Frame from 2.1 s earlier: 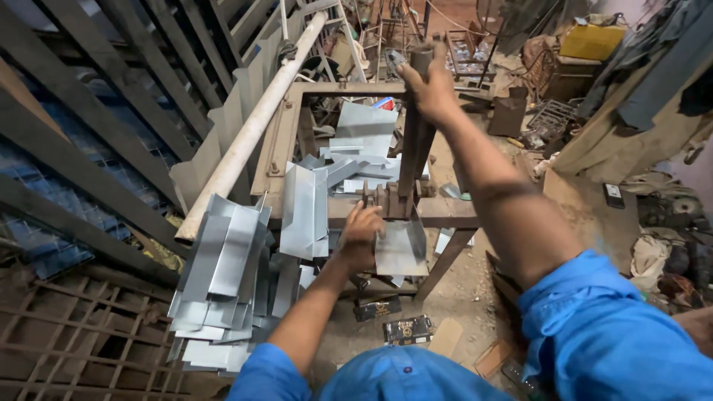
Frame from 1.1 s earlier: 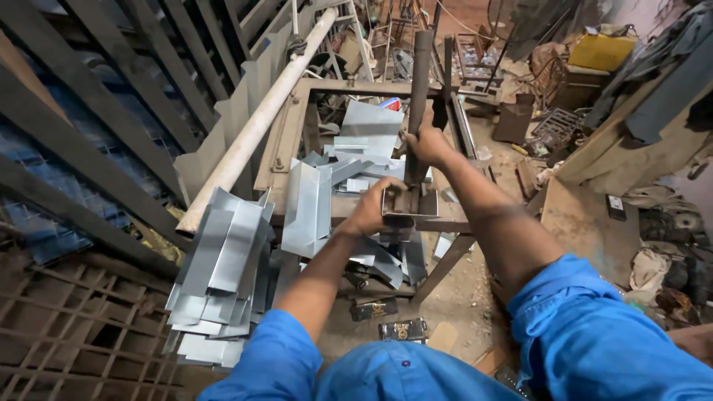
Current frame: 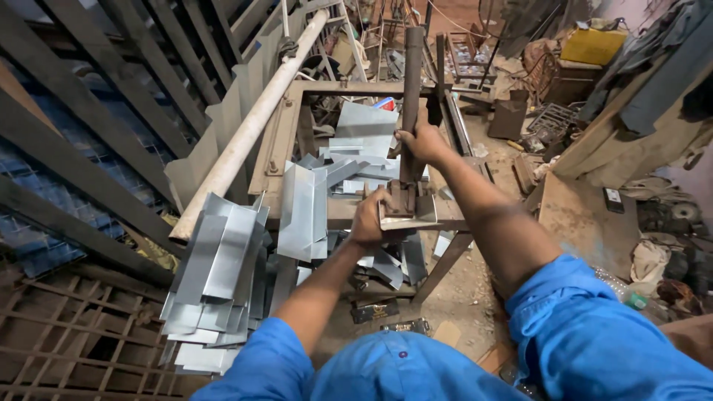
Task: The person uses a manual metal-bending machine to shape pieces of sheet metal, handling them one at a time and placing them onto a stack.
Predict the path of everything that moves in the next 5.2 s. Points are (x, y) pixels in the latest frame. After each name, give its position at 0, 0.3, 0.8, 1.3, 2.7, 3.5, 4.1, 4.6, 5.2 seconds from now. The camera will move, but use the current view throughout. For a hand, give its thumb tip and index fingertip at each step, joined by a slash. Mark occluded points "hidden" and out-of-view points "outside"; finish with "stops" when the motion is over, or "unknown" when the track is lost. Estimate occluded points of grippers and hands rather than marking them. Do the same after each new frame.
rusty pipe lever handle: (410, 108) (412, 109) (412, 112) (412, 112) (413, 106) (410, 106) (416, 116) (415, 220) (415, 254)
stained sheet metal channel: (408, 219) (409, 219) (407, 222) (404, 229) (397, 228) (396, 235) (419, 283) (503, 245) (436, 306)
left hand: (410, 227)/(390, 209) (399, 220)/(390, 209) (398, 227)/(389, 213) (396, 234)/(393, 215) (427, 104)/(406, 101) (424, 110)/(407, 103) (431, 120)/(409, 111) (426, 233)/(420, 214) (414, 319)/(401, 276)
right hand: (399, 134)/(421, 108) (405, 149)/(417, 118) (435, 185)/(426, 205) (436, 201)/(427, 220) (430, 199)/(423, 222) (430, 206)/(423, 229) (447, 281)/(446, 278) (566, 258)/(539, 262) (487, 286)/(459, 287)

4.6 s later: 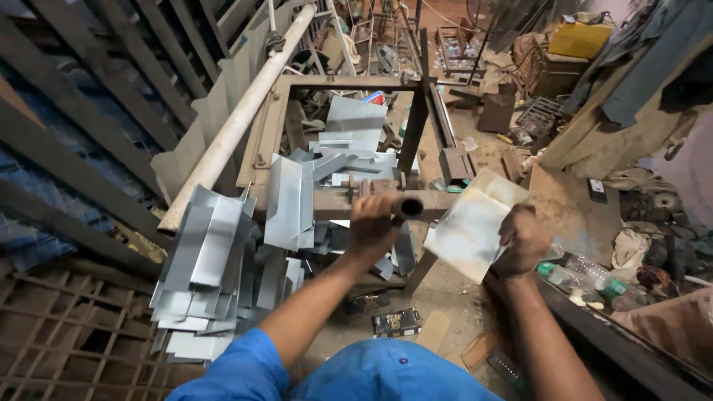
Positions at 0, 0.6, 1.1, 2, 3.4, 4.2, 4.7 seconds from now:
rusty pipe lever handle: (394, 205) (396, 239) (396, 239) (396, 239) (394, 236) (386, 102) (390, 99)
stained sheet metal channel: (476, 225) (421, 292) (373, 289) (357, 273) (366, 277) (375, 265) (381, 260)
left hand: (405, 218)/(399, 200) (396, 302)/(384, 261) (372, 303)/(358, 295) (348, 273)/(346, 277) (355, 297)/(348, 293) (364, 289)/(360, 278) (369, 280)/(363, 270)
right hand: (532, 234)/(510, 240) (469, 271)/(443, 273) (385, 261)/(364, 266) (389, 279)/(380, 272) (397, 258)/(400, 218) (380, 101)/(395, 41) (384, 130)/(396, 86)

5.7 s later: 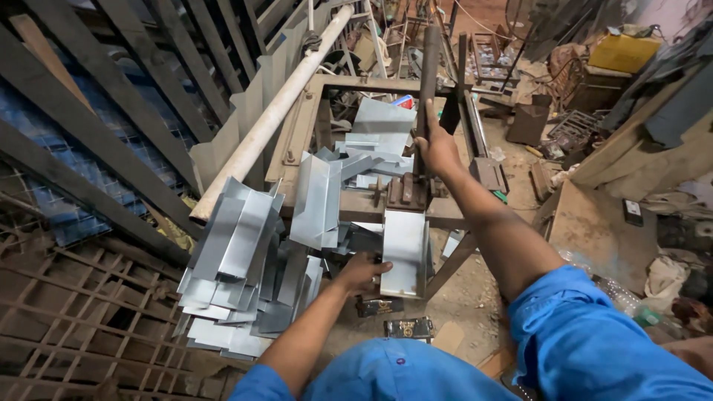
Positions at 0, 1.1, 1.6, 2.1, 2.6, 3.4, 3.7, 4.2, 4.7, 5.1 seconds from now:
rusty pipe lever handle: (427, 105) (430, 115) (425, 115) (426, 114) (431, 114) (430, 124) (431, 127) (426, 194) (428, 201) (424, 222)
stained sheet metal channel: (403, 253) (402, 243) (397, 246) (398, 244) (399, 246) (398, 272) stops
left hand: (391, 266)/(388, 262) (390, 256)/(385, 241) (390, 228)/(384, 228) (383, 232)/(380, 231) (383, 231)/(381, 229) (426, 53)/(430, 52) (448, 59)/(461, 59) (438, 191)/(453, 179) (438, 200)/(450, 191) (434, 228)/(446, 215)
right hand: (417, 141)/(433, 98) (417, 80)/(471, 22) (423, 74)/(448, 30) (424, 73)/(452, 27) (430, 75)/(457, 31) (459, 48)/(435, 63) (468, 57)/(446, 56) (453, 181)/(436, 180) (450, 190)/(428, 188) (441, 223)/(415, 213)

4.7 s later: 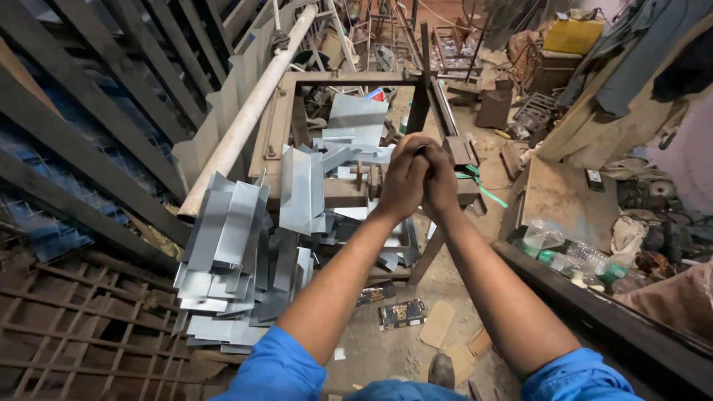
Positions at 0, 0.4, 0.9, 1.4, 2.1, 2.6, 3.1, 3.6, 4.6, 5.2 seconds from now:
rusty pipe lever handle: (412, 165) (410, 182) (407, 160) (416, 134) (412, 103) (411, 93) (412, 91) (410, 92) (408, 98) (408, 105)
stained sheet metal channel: (399, 236) (399, 236) (399, 236) (392, 209) (397, 203) (398, 196) (397, 192) (397, 201) hidden (521, 222)
left hand: (422, 158)/(432, 147) (421, 182)/(430, 170) (417, 159)/(426, 158) (460, 113)/(446, 130) (440, 19)/(433, 47) (437, 5)/(433, 35) (435, 4)/(433, 34) (431, 3)/(427, 32) (428, 15)/(428, 39) (430, 32)/(429, 57)
right hand: (432, 150)/(412, 151) (426, 176)/(402, 172) (411, 193)/(418, 175) (381, 247)/(377, 231) (384, 230)/(383, 226) (391, 227)/(387, 225) (389, 226)/(388, 224) (385, 239)/(381, 229) (480, 358)/(497, 347) (520, 233)/(544, 220)

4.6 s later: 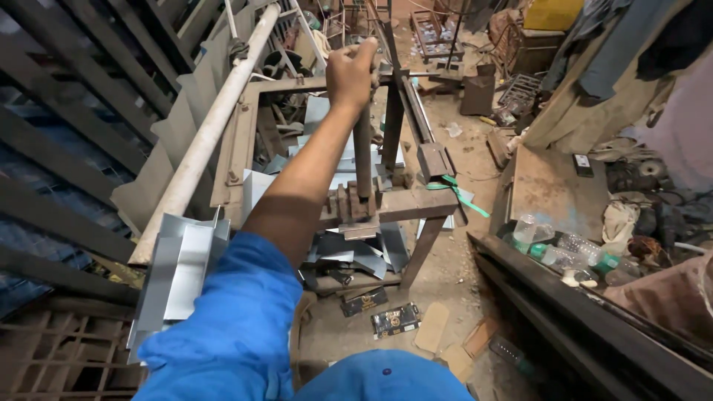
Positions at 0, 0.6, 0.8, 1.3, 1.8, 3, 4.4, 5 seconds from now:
rusty pipe lever handle: (362, 129) (359, 142) (362, 147) (365, 164) (362, 166) (359, 116) stops
stained sheet metal channel: hidden (498, 243) (481, 208) hidden hidden hidden hidden hidden
shiny sheet metal channel: (256, 189) (256, 189) (256, 189) (256, 189) (256, 189) (264, 215) (345, 275) (365, 282)
left hand: (373, 39)/(378, 63) (374, 62)/(377, 88) (376, 73)/(379, 100) (387, 105)/(387, 122) (346, 140)/(339, 128) (251, 207)/(245, 206) (325, 281)/(316, 269) (348, 282)/(340, 271)
right hand: (467, 387)/(484, 371) (499, 250)/(523, 234) (482, 236)/(494, 228) (422, 215)/(430, 200) (358, 170)/(365, 153) (344, 101)/(361, 85) (348, 94)/(363, 79) (345, 89)/(360, 71)

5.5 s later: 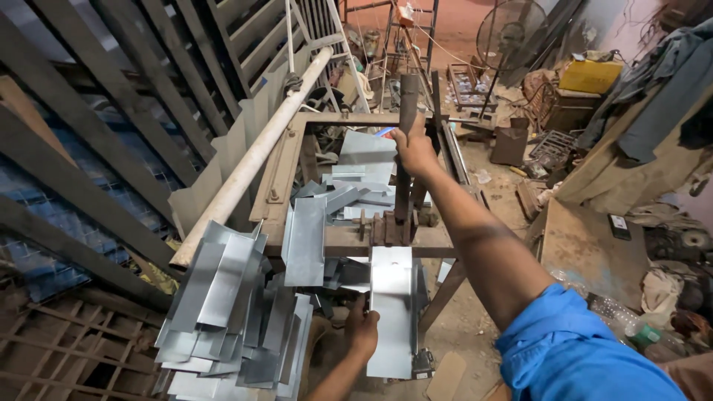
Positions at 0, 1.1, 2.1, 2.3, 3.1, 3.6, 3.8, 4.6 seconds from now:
shiny sheet metal channel: (391, 312) (389, 307) (388, 305) (391, 295) (387, 290) stops
left hand: (375, 314)/(366, 295) (374, 313)/(362, 290) (373, 310)/(366, 286) (373, 291)/(367, 270) (370, 286)/(363, 266) (368, 287)/(365, 262) (368, 278)/(364, 260) (372, 286)/(370, 272)
right hand: (396, 133)/(415, 118) (391, 163)/(416, 143) (389, 165)/(416, 142) (391, 164)/(415, 145) (390, 167)/(415, 142) (392, 175)/(418, 149) (393, 177)/(417, 151) (401, 110)/(406, 100)

